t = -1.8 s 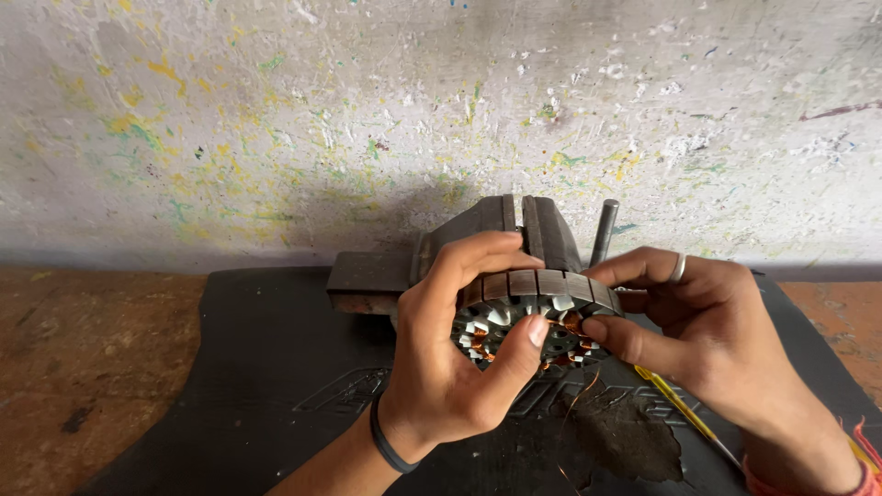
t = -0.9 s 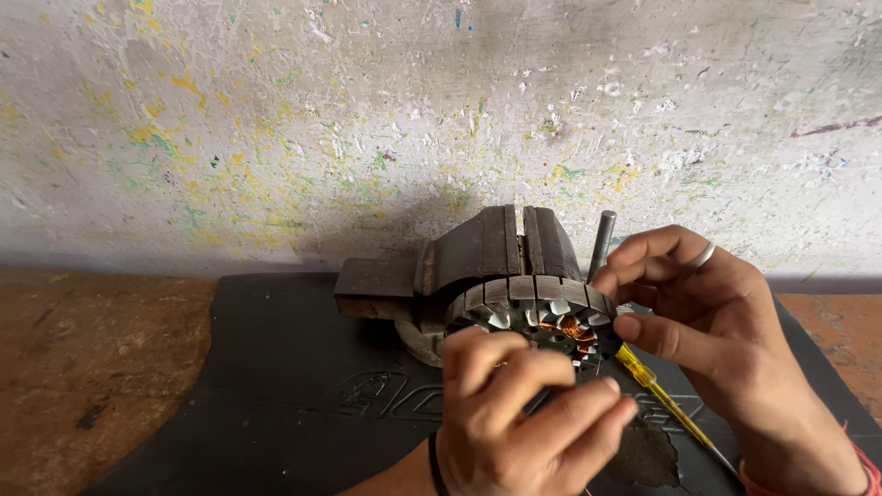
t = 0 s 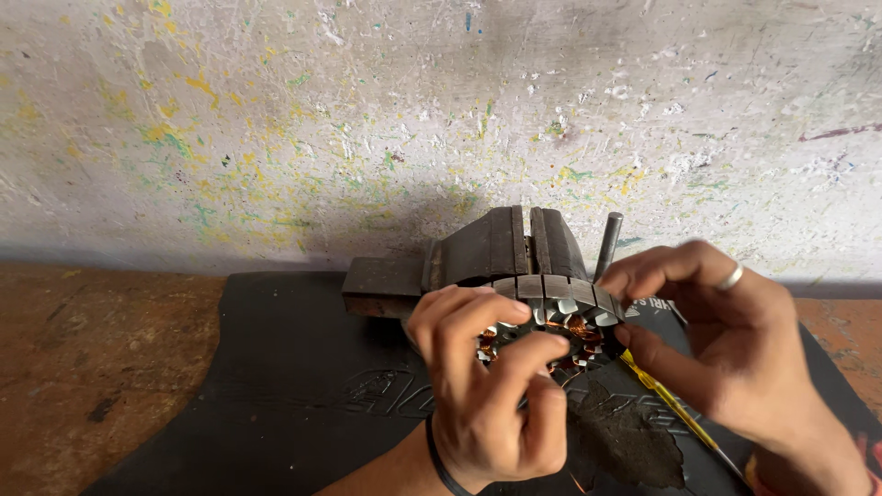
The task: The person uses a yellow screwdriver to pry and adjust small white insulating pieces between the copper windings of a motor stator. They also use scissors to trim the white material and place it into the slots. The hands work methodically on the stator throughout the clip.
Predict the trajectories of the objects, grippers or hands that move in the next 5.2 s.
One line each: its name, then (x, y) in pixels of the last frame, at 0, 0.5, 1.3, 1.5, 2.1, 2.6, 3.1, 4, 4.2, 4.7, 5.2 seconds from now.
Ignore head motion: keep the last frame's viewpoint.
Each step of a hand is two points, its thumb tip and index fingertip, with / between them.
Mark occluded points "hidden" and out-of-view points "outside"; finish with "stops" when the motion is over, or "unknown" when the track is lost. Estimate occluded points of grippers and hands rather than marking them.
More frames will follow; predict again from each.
yellow screwdriver: (659, 390) (659, 390) (659, 390) (659, 390) (659, 390) (659, 390) (659, 390) (659, 390) (659, 390) (659, 390) (678, 384)
small white insulating piece: hidden hidden (644, 262) (604, 268) (590, 243) (574, 218) (571, 228) (578, 218) (562, 225) (550, 237) (551, 236)
left hand: (545, 374)/(559, 341) (525, 363)/(523, 340) (484, 324)/(475, 261) (470, 196)/(482, 184) (587, 251)/(586, 230) (565, 219)/(567, 210) (566, 227)/(569, 218) (570, 208)/(569, 221) (565, 203)/(563, 222) (546, 235)/(549, 224) (539, 236)/(552, 229)
right hand: (628, 343)/(635, 296) (637, 359)/(618, 321) (667, 271)/(669, 248) (625, 272)/(618, 253) (598, 245)/(593, 236) (581, 231)/(583, 218) (581, 232)/(581, 228) (578, 227)/(577, 220) (574, 239)/(574, 225) (634, 332)/(634, 331) (668, 381)/(672, 378)

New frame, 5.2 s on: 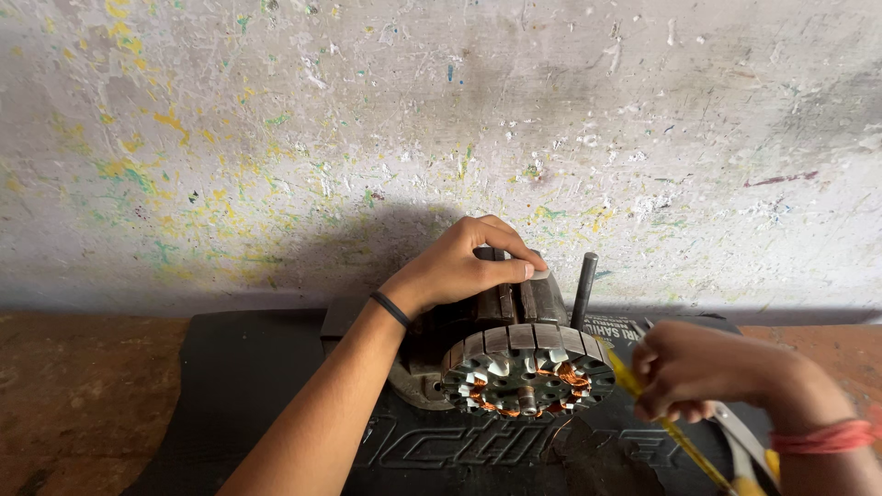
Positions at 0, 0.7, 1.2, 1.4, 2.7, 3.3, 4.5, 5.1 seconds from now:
yellow screwdriver: (656, 412) (724, 218) (740, 246) (705, 189) (618, 159) (616, 156) (625, 165) (625, 166)
right hand: (648, 411)/(651, 406) (707, 223)/(712, 202) (609, 252)/(592, 260) (585, 227)/(571, 239) (554, 258)/(553, 257) (549, 258)/(548, 258) stops

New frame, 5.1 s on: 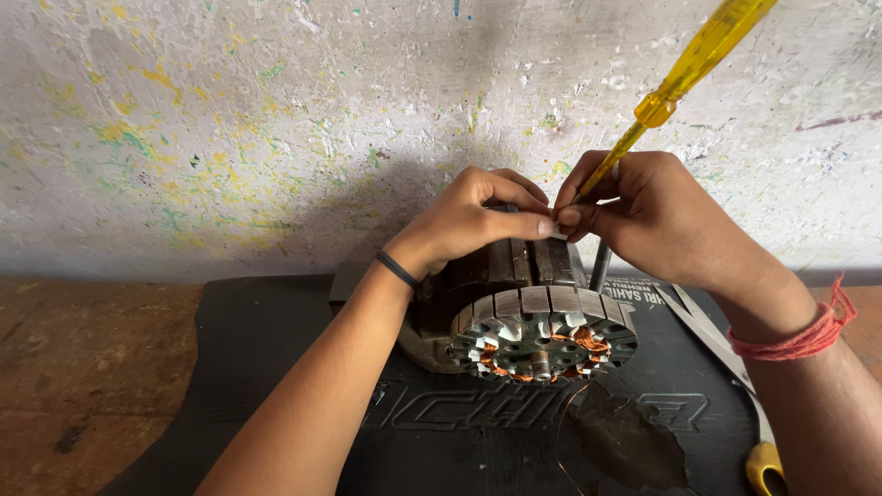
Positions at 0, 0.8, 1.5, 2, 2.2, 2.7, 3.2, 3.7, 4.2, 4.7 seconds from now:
yellow screwdriver: (659, 105) (666, 103) (679, 124) (699, 119) (691, 132) (666, 109) (662, 92) (628, 98) (663, 95) (624, 89)
left hand: (548, 231)/(547, 223) (553, 244)/(552, 223) (559, 237)/(552, 230) (558, 248)/(550, 228) (553, 245)/(551, 227) (549, 240)/(550, 227) stops
right hand: (572, 217)/(562, 212) (578, 217)/(564, 209) (578, 218)/(562, 214) (576, 218)/(565, 223) (572, 220)/(564, 222) (589, 225)/(572, 222) (578, 213)/(570, 208) (571, 223)/(566, 220) (573, 212)/(568, 207) (567, 225)/(564, 228)

